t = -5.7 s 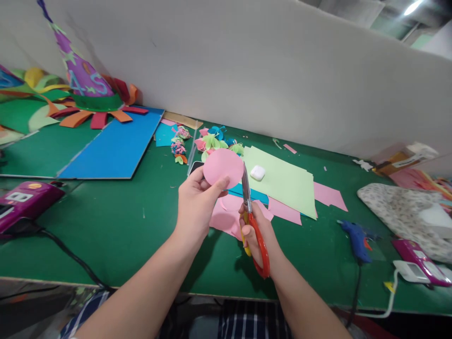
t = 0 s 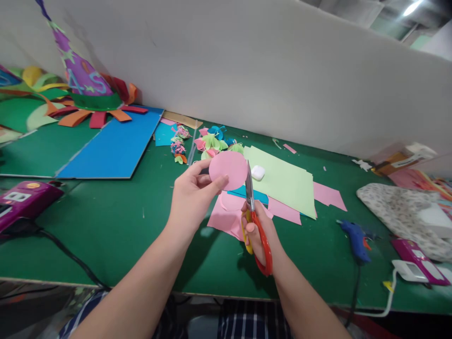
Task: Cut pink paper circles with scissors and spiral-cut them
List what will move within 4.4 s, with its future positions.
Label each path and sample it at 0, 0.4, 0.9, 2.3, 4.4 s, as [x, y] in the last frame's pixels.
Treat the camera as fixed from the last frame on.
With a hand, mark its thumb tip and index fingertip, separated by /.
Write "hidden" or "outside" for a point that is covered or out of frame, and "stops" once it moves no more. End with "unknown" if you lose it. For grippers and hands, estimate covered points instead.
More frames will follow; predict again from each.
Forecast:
pink paper circle: [228, 170] [226, 169] [222, 167] [237, 176] [233, 175]
left hand: [231, 176]/[220, 163] [227, 174]/[215, 161] [221, 170]/[210, 160] [240, 182]/[231, 180] [240, 183]/[229, 184]

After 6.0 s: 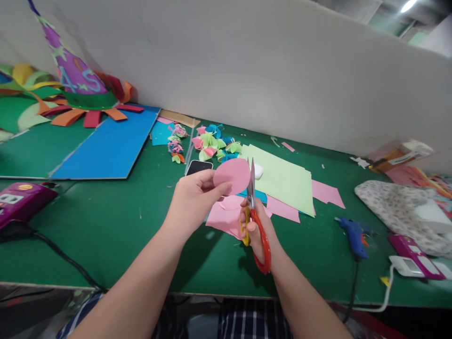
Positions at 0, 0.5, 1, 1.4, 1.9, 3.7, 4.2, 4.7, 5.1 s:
pink paper circle: [232, 176] [231, 175] [228, 173] [226, 171] [223, 170] [232, 178] [231, 177] [229, 176] [227, 175]
left hand: [234, 184]/[230, 186] [235, 184]/[228, 175] [233, 180]/[222, 165] [228, 179]/[217, 161] [224, 176]/[212, 158] [233, 183]/[224, 175] [231, 181]/[222, 167] [228, 178]/[218, 160] [224, 175]/[213, 156]
right hand: [252, 223]/[239, 207] [249, 222]/[239, 208] [248, 223]/[240, 211] [246, 222]/[241, 212] [242, 222]/[240, 214] [248, 228]/[239, 208] [250, 224]/[239, 208] unknown

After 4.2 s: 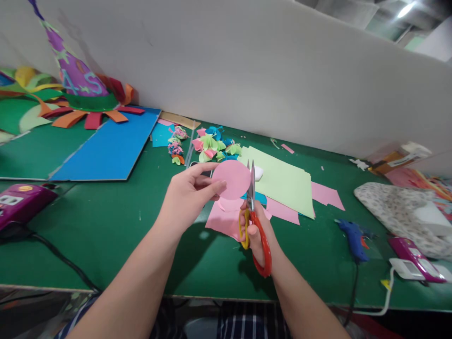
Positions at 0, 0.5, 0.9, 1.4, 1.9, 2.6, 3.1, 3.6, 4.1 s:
pink paper circle: [231, 179] [228, 178] [227, 177] [225, 176] [222, 175] [218, 175] [238, 201] [232, 192] [234, 195]
scissors with red and yellow handles: [253, 216] [252, 216] [251, 216] [251, 217] [250, 217] [248, 218] [276, 203] [284, 210] [274, 228]
left hand: [231, 183]/[222, 169] [227, 179]/[218, 162] [224, 177]/[213, 158] [222, 175]/[212, 156] [218, 173]/[206, 154] [214, 171]/[201, 152] [240, 195]/[233, 179] [244, 190]/[233, 188] [243, 191]/[234, 191]

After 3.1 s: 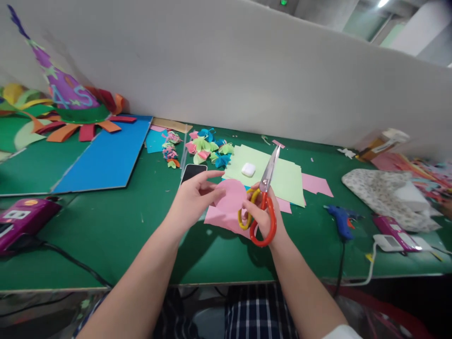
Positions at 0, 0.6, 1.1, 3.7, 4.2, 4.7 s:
pink paper circle: [230, 196] [223, 187] [224, 190] [231, 196] [230, 196] [228, 194]
scissors with red and yellow handles: [263, 194] [269, 198] [262, 216] hidden hidden hidden
left hand: [230, 190]/[225, 176] [233, 185]/[225, 184] [231, 185]/[225, 187] [240, 195]/[232, 181] [240, 196]/[230, 178] [236, 195]/[226, 171]
right hand: [243, 198]/[253, 190] [262, 212]/[255, 181] [245, 217]/[251, 195] unknown

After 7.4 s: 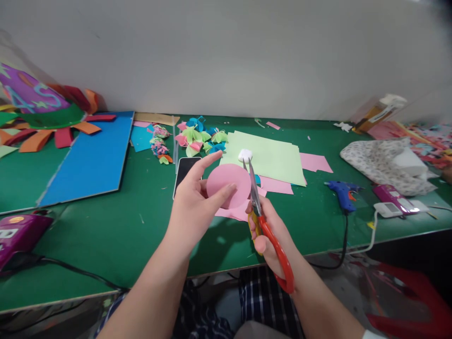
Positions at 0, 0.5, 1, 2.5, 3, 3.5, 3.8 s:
left hand: [235, 185]/[220, 154] [234, 184]/[217, 154] [230, 180]/[212, 151] [236, 185]/[221, 155] [234, 184]/[218, 155] [232, 182]/[215, 153] [228, 180]/[211, 151]

